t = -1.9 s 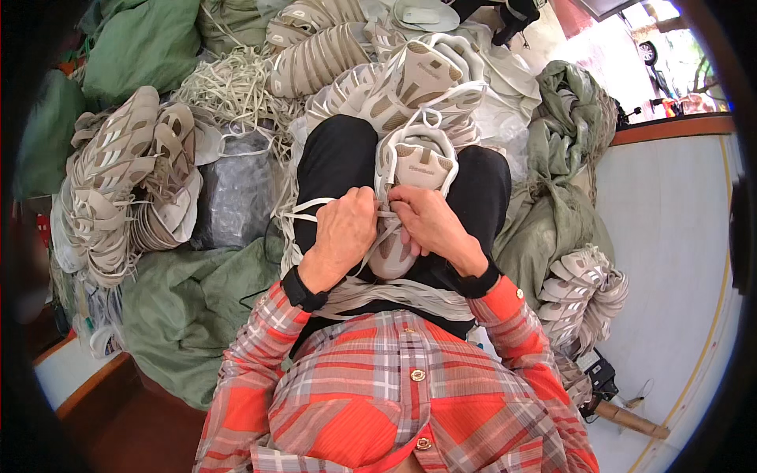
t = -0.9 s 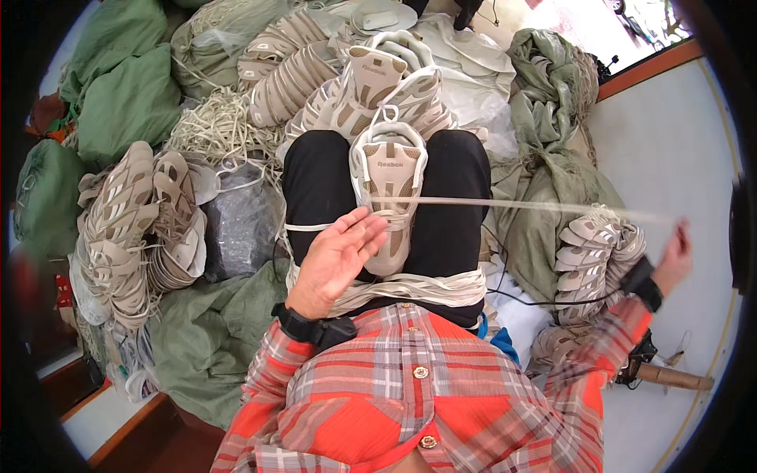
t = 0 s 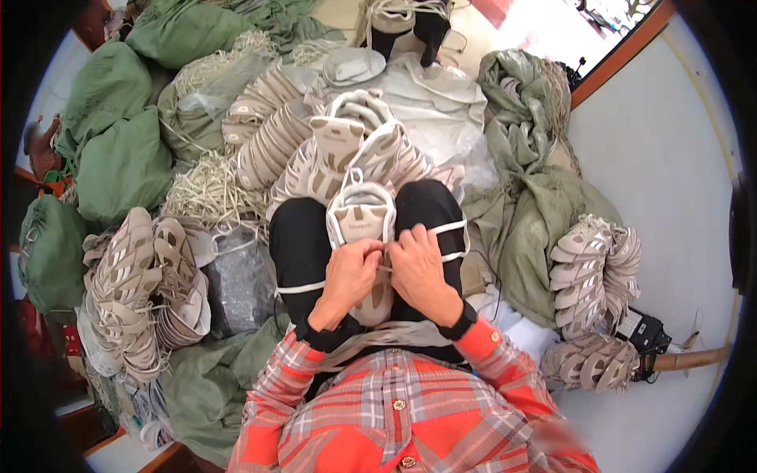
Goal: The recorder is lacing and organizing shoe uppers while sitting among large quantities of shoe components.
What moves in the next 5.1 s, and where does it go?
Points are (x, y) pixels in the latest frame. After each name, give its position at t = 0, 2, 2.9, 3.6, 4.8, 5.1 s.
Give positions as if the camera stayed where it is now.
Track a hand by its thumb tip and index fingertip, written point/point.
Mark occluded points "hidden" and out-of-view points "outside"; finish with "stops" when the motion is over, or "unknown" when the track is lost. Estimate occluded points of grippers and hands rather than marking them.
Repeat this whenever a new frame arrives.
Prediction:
left hand: (376, 252)/(382, 247) (372, 221)/(365, 208) (371, 213)/(372, 211) (372, 210)/(373, 209) (381, 258)/(380, 245) (349, 239)/(360, 250)

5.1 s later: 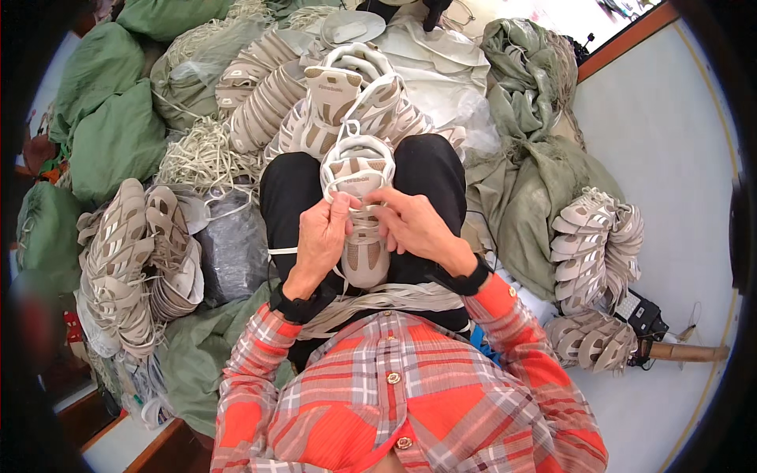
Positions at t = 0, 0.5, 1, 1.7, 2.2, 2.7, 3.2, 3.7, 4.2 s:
flat white shoelace: (363, 220) (358, 221) (353, 218) (352, 220) (344, 221) (346, 222) (343, 212) (374, 206) (380, 208)
left hand: (343, 195)/(356, 207) (249, 212)/(251, 210) (163, 259)/(164, 257) (317, 211)/(322, 202) (333, 207)/(328, 206) (324, 210)/(320, 217) (254, 232)/(259, 217) (363, 203)/(369, 190) (373, 190)/(378, 186)
right hand: (377, 207)/(370, 206) (395, 225)/(399, 234) (361, 196)/(356, 188) (327, 277)/(318, 271) (344, 201)/(338, 202) (347, 198)/(348, 203) (413, 141)/(416, 142) (485, 164)/(479, 156) (394, 202)/(395, 197)

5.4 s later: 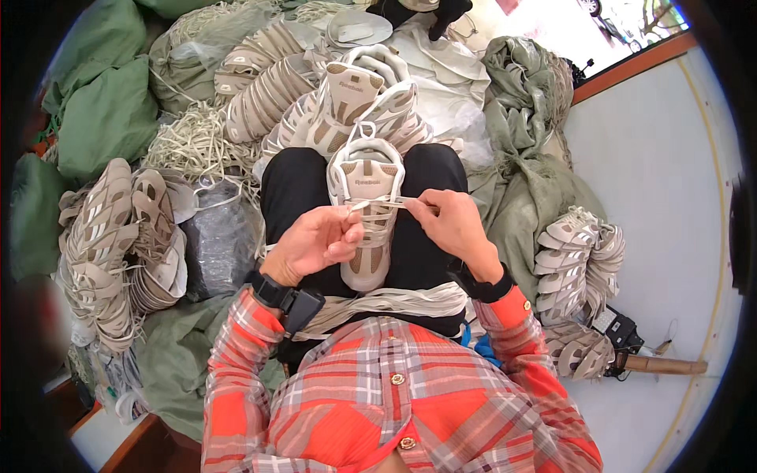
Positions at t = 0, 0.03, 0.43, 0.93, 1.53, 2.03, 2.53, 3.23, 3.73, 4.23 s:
flat white shoelace: (374, 210) (374, 210) (367, 211) (315, 212) (357, 227) (357, 225) (361, 210) (362, 216) (356, 224) (338, 213)
left hand: (349, 212)/(353, 226) (347, 211)/(353, 225) (183, 179)/(185, 176) (108, 148)/(121, 137) (330, 195)/(326, 192) (334, 190)/(329, 195) (260, 207)/(266, 198) (327, 227)/(319, 216) (294, 216)/(290, 214) (136, 326)/(140, 329)
right hand: (410, 206)/(419, 210) (412, 207)/(420, 212) (407, 245)/(406, 235) (331, 224)/(330, 221) (368, 192)/(366, 186) (354, 188)/(351, 181) (383, 155)/(380, 159) (454, 139)/(450, 134) (377, 214)/(370, 211) (369, 196)/(379, 211)

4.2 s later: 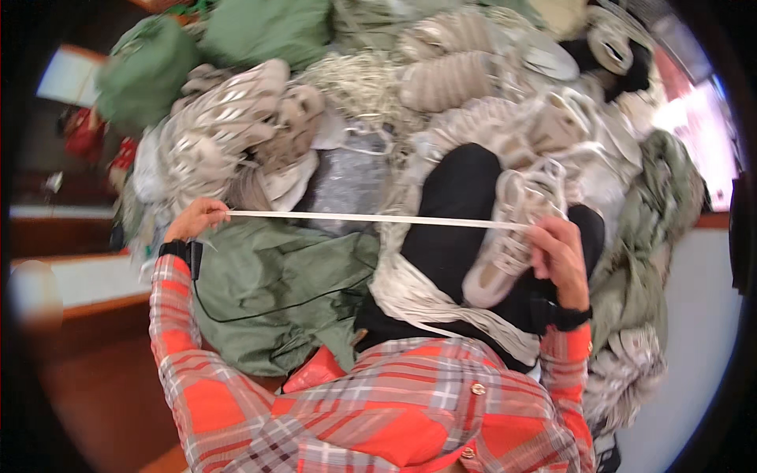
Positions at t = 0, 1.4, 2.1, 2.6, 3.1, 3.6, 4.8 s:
flat white shoelace: (497, 226) (505, 246) (504, 243) (506, 242) (502, 242) (515, 242) (524, 248)
left hand: (224, 216)/(226, 221) (479, 242)/(479, 242) (482, 234)/(474, 236) (480, 237)/(475, 236) (483, 241)/(475, 244) (493, 263)/(496, 254) (502, 258)/(494, 257)
right hand: (532, 228)/(532, 245) (505, 273)/(499, 246) (508, 270)/(497, 246) (509, 269)/(496, 245) (505, 258)/(500, 241) (570, 244)/(574, 241) (580, 227)/(571, 225)

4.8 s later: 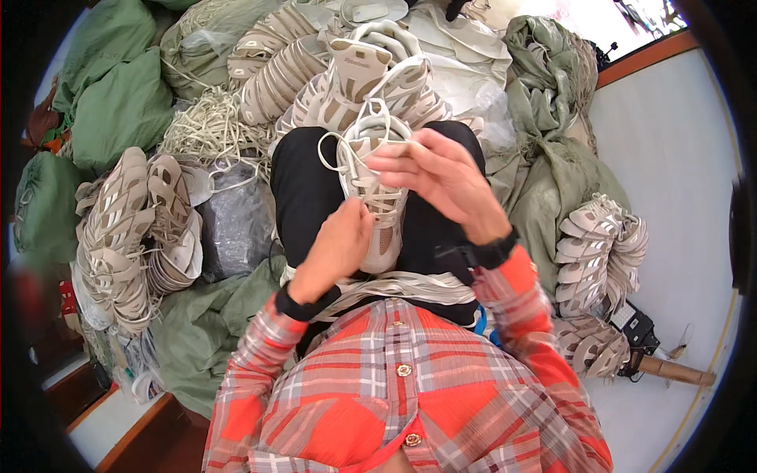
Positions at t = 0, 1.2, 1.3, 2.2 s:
flat white shoelace: (378, 199) (393, 202) (393, 204) (394, 209)
left hand: (374, 218)/(365, 221) (381, 210)/(383, 191) (385, 212)/(388, 192) (386, 195)/(387, 199)
right hand: (417, 147)/(405, 150) (429, 205)/(427, 201) (419, 209)/(420, 205) (410, 215)/(410, 210)

